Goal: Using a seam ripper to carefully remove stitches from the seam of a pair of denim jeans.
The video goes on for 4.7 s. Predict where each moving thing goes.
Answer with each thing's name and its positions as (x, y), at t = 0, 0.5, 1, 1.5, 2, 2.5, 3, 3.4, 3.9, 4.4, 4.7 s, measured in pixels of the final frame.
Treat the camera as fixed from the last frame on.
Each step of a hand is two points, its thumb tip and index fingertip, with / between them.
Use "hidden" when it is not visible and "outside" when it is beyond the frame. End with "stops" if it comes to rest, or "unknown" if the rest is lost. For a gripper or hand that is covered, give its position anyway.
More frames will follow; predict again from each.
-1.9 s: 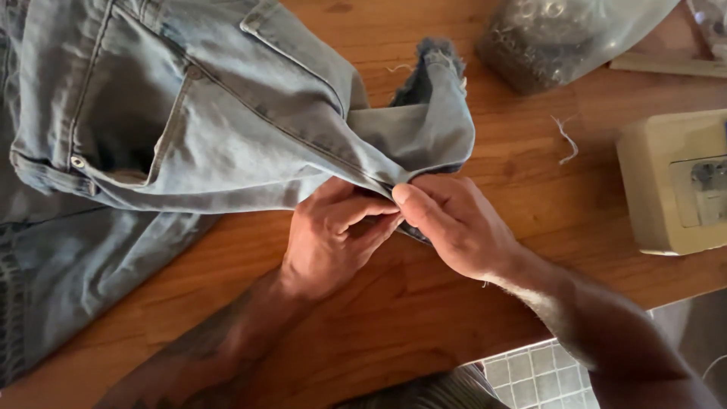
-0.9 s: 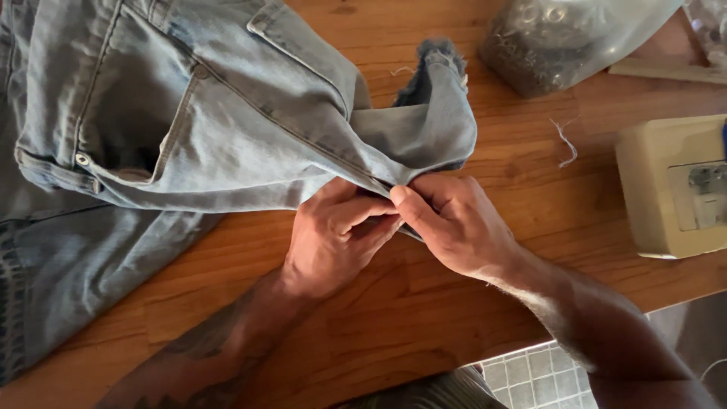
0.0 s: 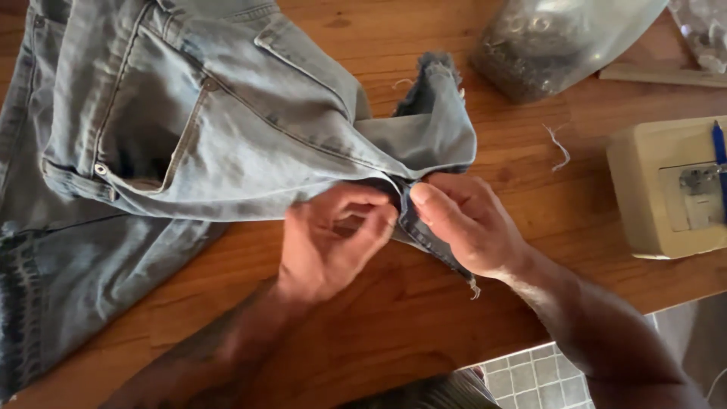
light blue denim jeans: (222, 148) (232, 156) (217, 142) (216, 143) (204, 142) (168, 160) (171, 157) (159, 159) (163, 154) stops
blue-handled thread snips (seam ripper): (395, 183) (399, 177) (407, 182) (408, 192) hidden hidden hidden (410, 191) (402, 197) (390, 196) (389, 195)
left hand: (397, 212)/(392, 205) (218, 122)/(159, 103) (227, 165)/(216, 152) (303, 188)/(261, 210) (321, 212)/(311, 178) (306, 182)/(313, 166) (307, 185)/(303, 194) (329, 201)/(320, 173) (333, 195)/(321, 155) (319, 201)/(320, 169) (322, 204)/(315, 180)
right hand: (415, 192)/(440, 229) (412, 182)/(455, 205) (420, 186)/(456, 210) (415, 201)/(441, 220) (418, 221)/(441, 239) (399, 219)/(424, 248) (396, 193)/(411, 225) (379, 187)/(406, 205) (377, 201)/(408, 217) (368, 202)/(415, 215) (365, 202)/(402, 212)

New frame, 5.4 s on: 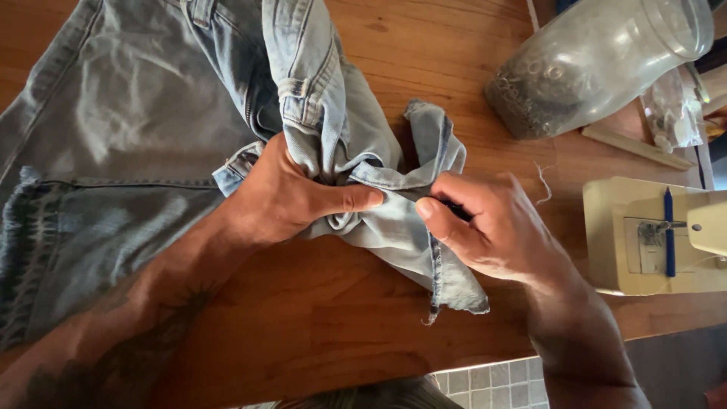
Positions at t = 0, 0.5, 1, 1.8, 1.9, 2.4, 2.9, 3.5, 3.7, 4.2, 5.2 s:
light blue denim jeans: (236, 127) (238, 129) (237, 129) (237, 128) (238, 128) (239, 127) (239, 122) (242, 104) (241, 103) (240, 105) (306, 127)
blue-handled thread snips (seam ripper): (441, 202) (433, 203) (434, 201) (431, 200) (432, 200) (429, 198) (449, 197) (487, 194) (507, 196) (556, 202) (494, 193)
left hand: (382, 199)/(371, 178) (384, 199)/(370, 181) (383, 199)/(369, 177) (381, 200)/(364, 181) (380, 199)/(362, 181) (379, 199)/(370, 175) (368, 198)/(366, 172) (343, 184)/(341, 100) (342, 180)/(342, 100) (344, 169)/(341, 122) (276, 91)/(198, 61)
right hand: (423, 206)/(445, 222) (416, 205)/(446, 223) (418, 204)/(439, 216) (418, 201)/(432, 206) (417, 202)/(437, 211) (412, 206)/(437, 212) (431, 202)/(453, 208) (482, 200)/(484, 199) (500, 209)/(506, 205) (515, 212)/(512, 207) (458, 205)/(446, 170)

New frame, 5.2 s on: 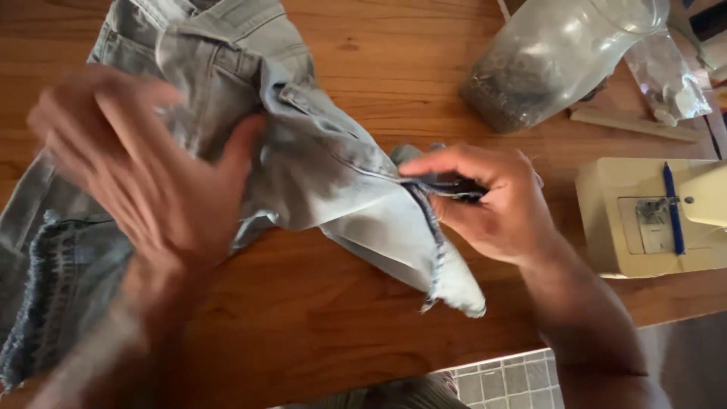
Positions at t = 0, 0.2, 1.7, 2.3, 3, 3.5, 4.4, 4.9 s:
light blue denim jeans: (267, 148) (229, 158) (222, 153) stops
blue-handled thread snips (seam ripper): (452, 187) (434, 204) (457, 171) (401, 232) (389, 216) (391, 221) (383, 207) (378, 205)
left hand: (244, 119)/(162, 104) (391, 256)/(359, 212) (371, 224)/(353, 226) (365, 209)/(357, 203) (359, 207)/(350, 207) (363, 206)/(358, 200) stops
right hand: (418, 202)/(406, 172) (396, 215)/(392, 199) (395, 165)/(418, 152) (388, 245)/(377, 219) (384, 232)/(390, 221) (380, 236)/(390, 224) (375, 216)/(384, 223) (379, 212)/(397, 237)

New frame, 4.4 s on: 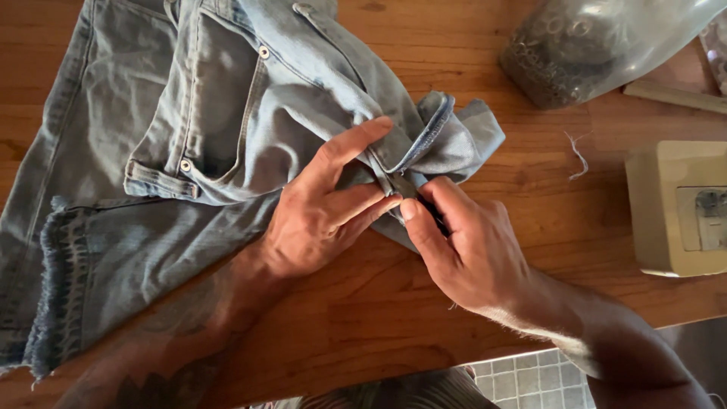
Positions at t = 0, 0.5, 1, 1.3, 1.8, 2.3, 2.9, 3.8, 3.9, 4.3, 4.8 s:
blue-handled thread snips (seam ripper): (416, 198) (412, 195) (408, 193) (402, 193) (411, 192) (455, 173) (473, 133) (437, 203) (424, 193) (417, 188) (411, 187)
left hand: (397, 201)/(387, 188) (398, 199)/(389, 188) (397, 199)/(385, 188) (399, 195)/(390, 183) (399, 198)/(388, 187) (396, 202)/(384, 202) (391, 209)/(378, 219) (391, 199)/(385, 200) (392, 198)/(391, 194) (391, 198)/(390, 191) (393, 198)/(390, 200)
right hand: (408, 209)/(416, 213) (413, 204)/(431, 231) (411, 203)/(430, 231) (408, 205)/(421, 227) (404, 202)/(421, 229) (418, 172)/(435, 130) (437, 131)/(447, 119) (422, 209)/(443, 229) (422, 206)/(443, 230) (418, 203)/(440, 228) (419, 200)/(444, 229)

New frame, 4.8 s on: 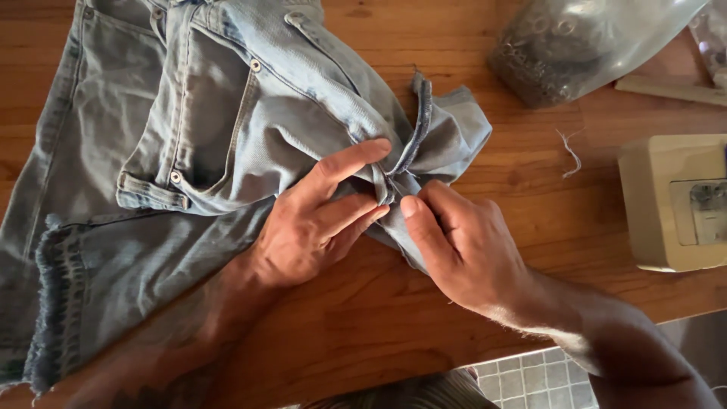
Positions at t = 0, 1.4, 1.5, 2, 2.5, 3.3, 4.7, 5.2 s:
light blue denim jeans: (233, 145) (231, 146) (231, 146) (244, 148) (248, 151) (239, 147) stops
blue-handled thread snips (seam ripper): (401, 192) (464, 202) (458, 177) (471, 140) (473, 125) (428, 203) (418, 198) (412, 198)
left hand: (382, 205)/(379, 206) (385, 209)/(374, 209) (385, 210)/(378, 209) (382, 213)/(374, 226) (384, 232)/(365, 240) (380, 213)/(370, 219) (377, 210)/(358, 221) (378, 212)/(365, 220)
right hand: (409, 205)/(436, 232) (428, 201)/(450, 205) (415, 193)/(427, 138) (432, 138)/(453, 137) (440, 144)/(444, 120) (415, 213)/(447, 233) (413, 205)/(450, 233) (411, 208)/(441, 229)

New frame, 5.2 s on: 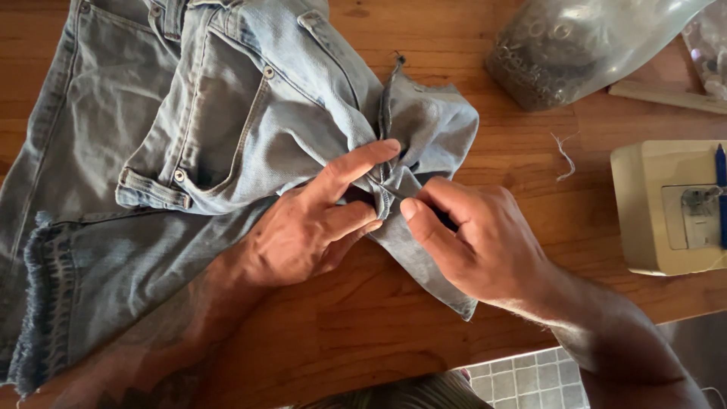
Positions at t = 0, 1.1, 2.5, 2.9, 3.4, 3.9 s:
blue-handled thread snips (seam ripper): (409, 200) (456, 183) (432, 205) (412, 199) stops
right hand: (409, 210)/(437, 231) (421, 197)/(431, 196) (415, 212)/(450, 232) (409, 210)/(437, 232) (408, 206)/(429, 227) (407, 202)/(443, 232)

